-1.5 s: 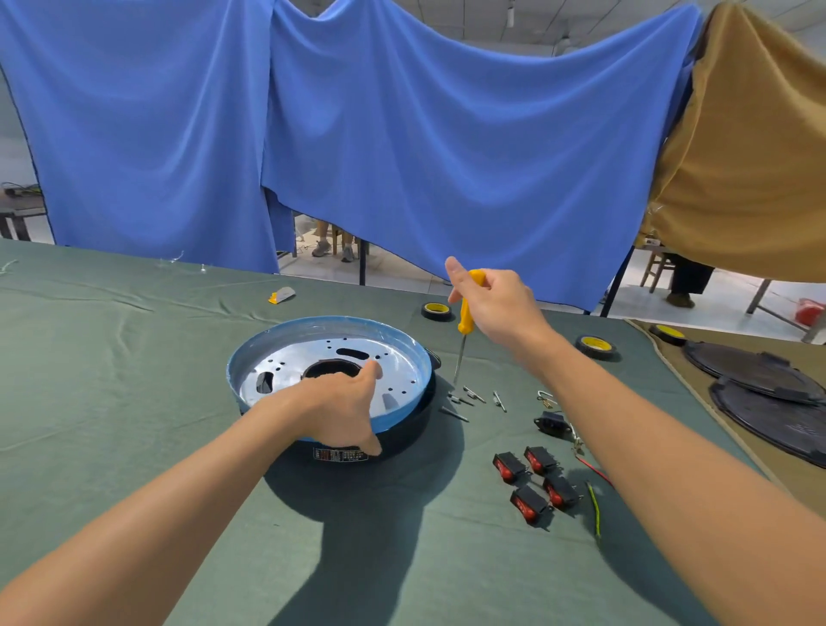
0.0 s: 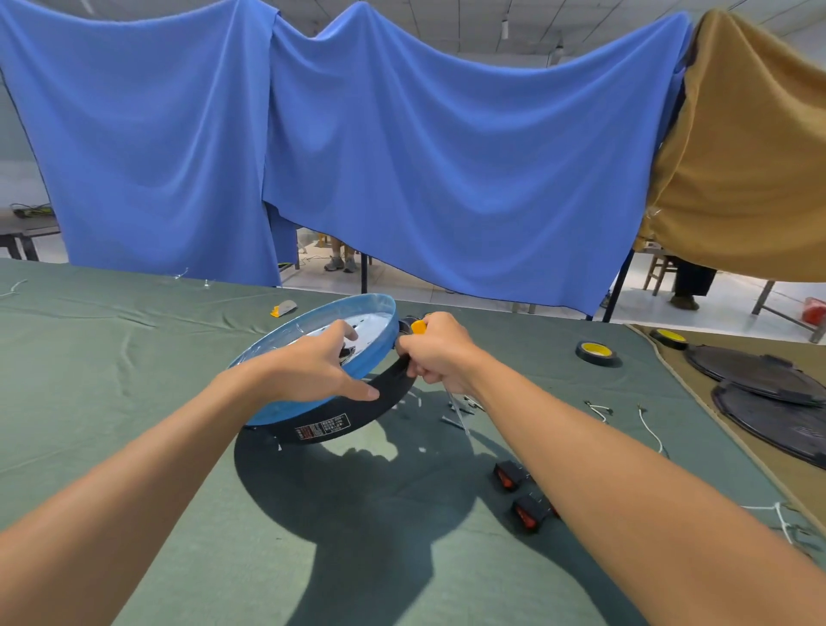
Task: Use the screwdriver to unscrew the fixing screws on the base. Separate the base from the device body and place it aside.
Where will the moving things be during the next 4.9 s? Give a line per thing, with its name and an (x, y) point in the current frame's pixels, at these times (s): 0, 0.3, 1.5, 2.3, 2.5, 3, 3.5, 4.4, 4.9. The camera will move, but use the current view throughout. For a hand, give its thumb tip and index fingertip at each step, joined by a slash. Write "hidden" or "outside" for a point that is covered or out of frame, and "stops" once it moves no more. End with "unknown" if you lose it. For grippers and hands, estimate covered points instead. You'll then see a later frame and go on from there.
blue round metal base plate: (316, 351) (319, 343) (494, 339) (488, 355) stops
black ring-shaped device body: (338, 407) (332, 428) (317, 406) (313, 398) (309, 395) (297, 398) (317, 402) stops
yellow-handled screwdriver: (432, 355) (434, 415) (544, 399) (546, 383) (459, 375) (431, 385) (460, 410) (482, 378) (472, 435)
small metal spacer: hidden hidden (422, 408) (422, 408) (422, 408) (433, 414) (445, 421) hidden hidden
left hand: (379, 390)/(359, 337) (385, 381)/(365, 327) (430, 421)/(400, 388) (404, 398)/(388, 397) (400, 388)/(379, 383) (387, 401)/(367, 400) (410, 404)/(396, 409) (419, 399)/(408, 394) (411, 409)/(404, 393)
right hand: (405, 350)/(411, 348) (404, 400)/(404, 399) (547, 370)/(537, 362) (532, 361)/(539, 355) (450, 387)/(448, 391) (427, 397)/(431, 394) (446, 429)/(452, 423) (484, 391)/(475, 393) (486, 439)/(481, 431)

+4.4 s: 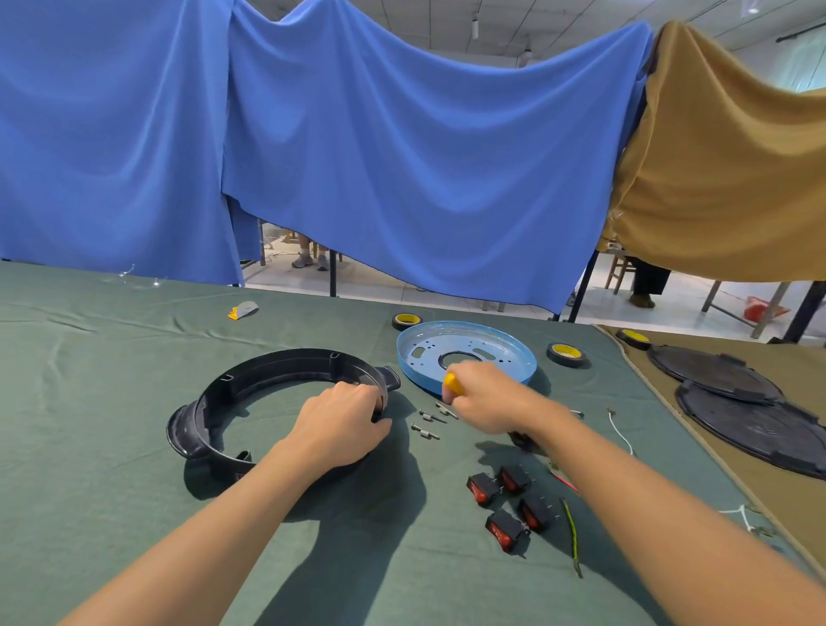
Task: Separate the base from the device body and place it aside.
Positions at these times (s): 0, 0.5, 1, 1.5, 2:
yellow-handled screwdriver: (454, 383) (444, 444) (462, 455) stops
left hand: (389, 409)/(376, 404) (379, 421)/(372, 403) stops
right hand: (456, 399)/(448, 402) (459, 450)/(454, 442) (497, 412)/(468, 399) (504, 425)/(509, 411) (525, 429)/(503, 400)

